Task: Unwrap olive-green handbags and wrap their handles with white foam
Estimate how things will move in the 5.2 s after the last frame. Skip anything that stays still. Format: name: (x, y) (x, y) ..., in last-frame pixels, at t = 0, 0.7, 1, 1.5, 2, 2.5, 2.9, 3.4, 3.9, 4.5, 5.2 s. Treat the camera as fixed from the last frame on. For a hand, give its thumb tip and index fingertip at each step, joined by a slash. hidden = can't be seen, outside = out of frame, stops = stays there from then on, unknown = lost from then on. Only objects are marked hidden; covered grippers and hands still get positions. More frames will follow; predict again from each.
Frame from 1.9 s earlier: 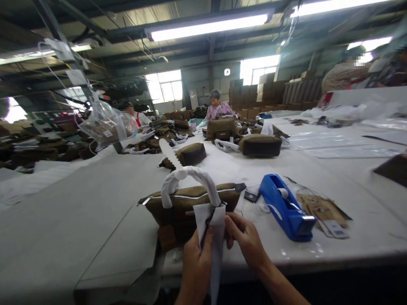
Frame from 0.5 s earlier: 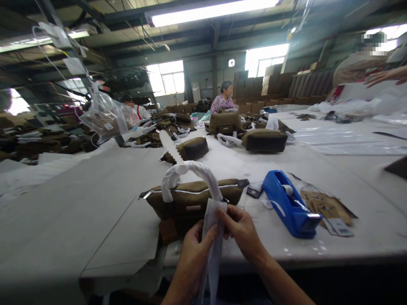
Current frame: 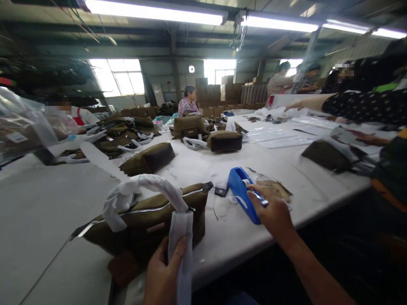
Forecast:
white foam sleeve: (181, 250) (180, 249) (180, 249) (180, 247) (180, 257) (177, 256) (177, 257) (181, 252) (186, 244) (182, 262) (180, 261)
left hand: (185, 234)/(182, 232) (184, 233)/(181, 232) (185, 234)/(181, 232) (184, 233)/(180, 228) (185, 236)/(185, 231) (184, 239)/(186, 234) (181, 239)/(186, 238) (186, 234)/(186, 228) (190, 232)/(189, 231) (168, 253)/(181, 242) (185, 271)/(181, 264)
right hand: (247, 192)/(244, 188) (255, 191)/(255, 194) (267, 192)/(267, 194) (270, 212)/(270, 216) (221, 241)/(221, 246) (180, 222)/(195, 225) (196, 222)/(202, 236) (185, 230)/(179, 227) (190, 282)/(192, 274) (188, 275)/(187, 277) (259, 192)/(259, 197)

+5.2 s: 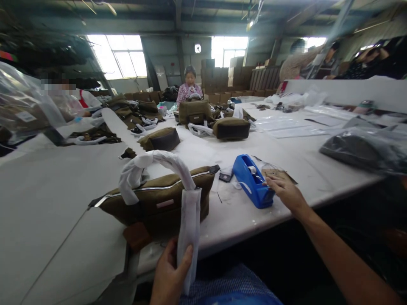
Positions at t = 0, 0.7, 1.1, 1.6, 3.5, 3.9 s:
olive-green handbag: (158, 203) (158, 203) (158, 203) (158, 203) (202, 133) (280, 125)
white foam sleeve: (189, 233) (187, 229) (190, 230) (189, 232) (234, 155) (305, 128)
left hand: (193, 242)/(188, 236) (187, 238)/(183, 233) (192, 243)/(188, 235) (193, 251)/(188, 241) unknown
right hand: (265, 179)/(265, 183) (274, 200)/(272, 201) (216, 240)/(216, 249) (187, 242)/(203, 248) (256, 151)/(269, 130) (298, 149)/(295, 137)

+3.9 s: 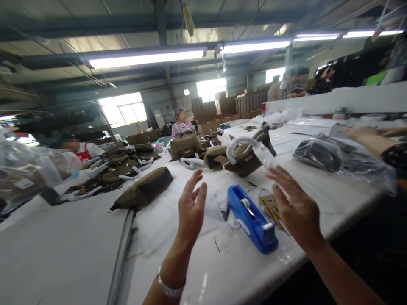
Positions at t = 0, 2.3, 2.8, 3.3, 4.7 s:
black smartphone: (225, 213) (225, 213) (225, 213) (225, 213) (213, 211)

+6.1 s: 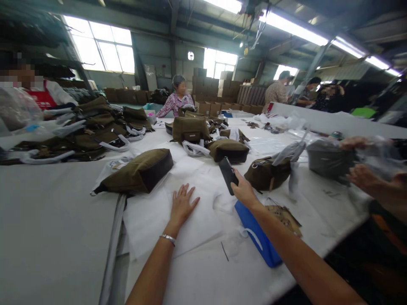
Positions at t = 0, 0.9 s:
black smartphone: (228, 175) (220, 200)
right hand: (232, 184)/(233, 170) (223, 211)/(215, 201)

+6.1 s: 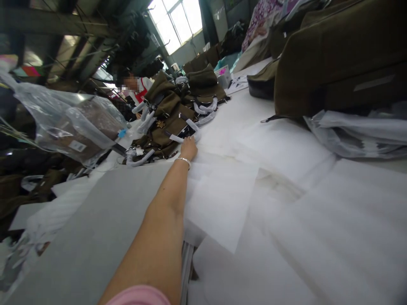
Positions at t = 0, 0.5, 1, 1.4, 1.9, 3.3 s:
olive-green handbag: (181, 134) (167, 132) hidden hidden hidden hidden
left hand: (199, 146)/(196, 139) (166, 115)/(163, 118) unknown

